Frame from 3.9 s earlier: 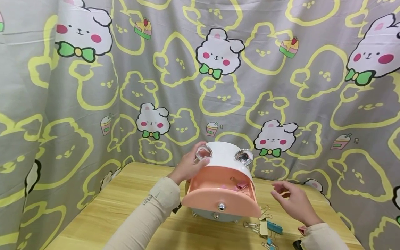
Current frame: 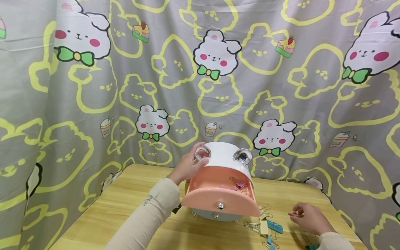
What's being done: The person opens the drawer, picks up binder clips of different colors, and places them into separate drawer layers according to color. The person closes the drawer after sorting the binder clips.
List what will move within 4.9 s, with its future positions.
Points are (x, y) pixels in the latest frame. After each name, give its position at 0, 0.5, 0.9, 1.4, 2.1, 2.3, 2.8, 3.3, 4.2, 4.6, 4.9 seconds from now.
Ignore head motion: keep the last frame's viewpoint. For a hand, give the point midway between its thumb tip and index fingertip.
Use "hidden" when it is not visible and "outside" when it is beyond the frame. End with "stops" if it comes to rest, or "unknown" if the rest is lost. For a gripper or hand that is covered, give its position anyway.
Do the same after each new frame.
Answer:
pink binder clip: (294, 214) (290, 208) (288, 206) (286, 202) (282, 196) (280, 194) (274, 189) (270, 187) (263, 183) (256, 182) (252, 180)
right hand: (291, 216) (288, 210) (287, 208) (284, 205) (280, 198) (277, 197) (272, 192) (267, 190) (259, 186) (254, 185) (250, 184)

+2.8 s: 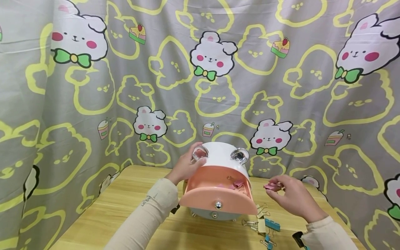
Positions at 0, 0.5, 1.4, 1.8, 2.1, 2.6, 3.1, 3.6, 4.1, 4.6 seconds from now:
pink binder clip: (271, 187) (266, 185) (259, 181) (253, 180) (249, 179) (243, 178) (238, 178) (234, 177) (227, 184) (227, 184)
left hand: (205, 151) (204, 151) (204, 151) (205, 151) (204, 151) (204, 151) (204, 151) (204, 151) (204, 151) (193, 153)
right hand: (268, 190) (263, 188) (256, 184) (251, 183) (246, 183) (241, 182) (237, 181) (234, 181) (233, 180) (247, 169)

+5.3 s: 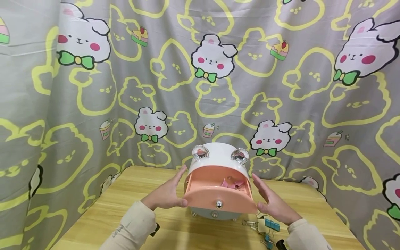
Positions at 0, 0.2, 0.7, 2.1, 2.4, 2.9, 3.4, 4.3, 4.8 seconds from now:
pink drawer with silver knob: (219, 196) (219, 196) (219, 193) (219, 179) stops
left hand: (187, 182) (189, 183) (193, 183) (193, 177) (192, 176) (191, 177) (191, 175) (201, 158) (206, 163)
right hand: (254, 186) (250, 190) (249, 189) (247, 184) (248, 183) (248, 183) (252, 186) (230, 201) (220, 204)

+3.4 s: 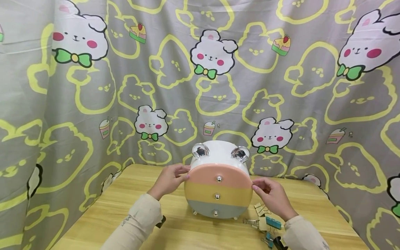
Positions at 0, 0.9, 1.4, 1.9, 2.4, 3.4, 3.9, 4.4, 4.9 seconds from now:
yellow drawer with silver knob: (217, 195) (217, 195) (217, 195) (216, 195) (215, 196) (215, 198) (216, 203) (216, 207) (216, 210)
left hand: (191, 174) (201, 156) (205, 161) (206, 164) (205, 165) stops
right hand: (253, 185) (230, 200) (220, 203) (216, 203) (215, 203) (215, 209) (216, 216) (216, 224) (215, 228)

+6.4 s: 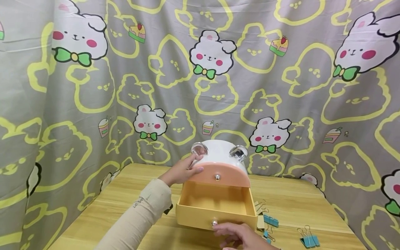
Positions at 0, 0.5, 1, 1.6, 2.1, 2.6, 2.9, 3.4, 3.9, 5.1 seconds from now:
large yellow binder clip: (261, 222) (261, 222) (261, 222) (261, 222) (261, 222) (261, 223) (262, 223) (262, 222) (263, 221) (267, 214)
right hand: (218, 241) outside (250, 249) (255, 228) (256, 226) (258, 229) (257, 229) (258, 226) (260, 222) (263, 214)

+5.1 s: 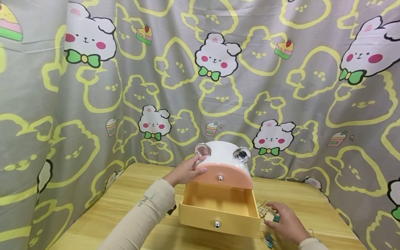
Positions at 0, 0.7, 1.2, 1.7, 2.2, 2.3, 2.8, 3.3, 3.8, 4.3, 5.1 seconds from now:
large yellow binder clip: (269, 215) (271, 211) (273, 208) (274, 205) (275, 202) (275, 202) (275, 199) (274, 197) (268, 196) (259, 196) (250, 198)
right hand: (266, 216) (268, 211) (270, 208) (270, 205) (271, 202) (271, 201) (272, 198) (271, 194) (265, 195) (257, 196) (247, 197)

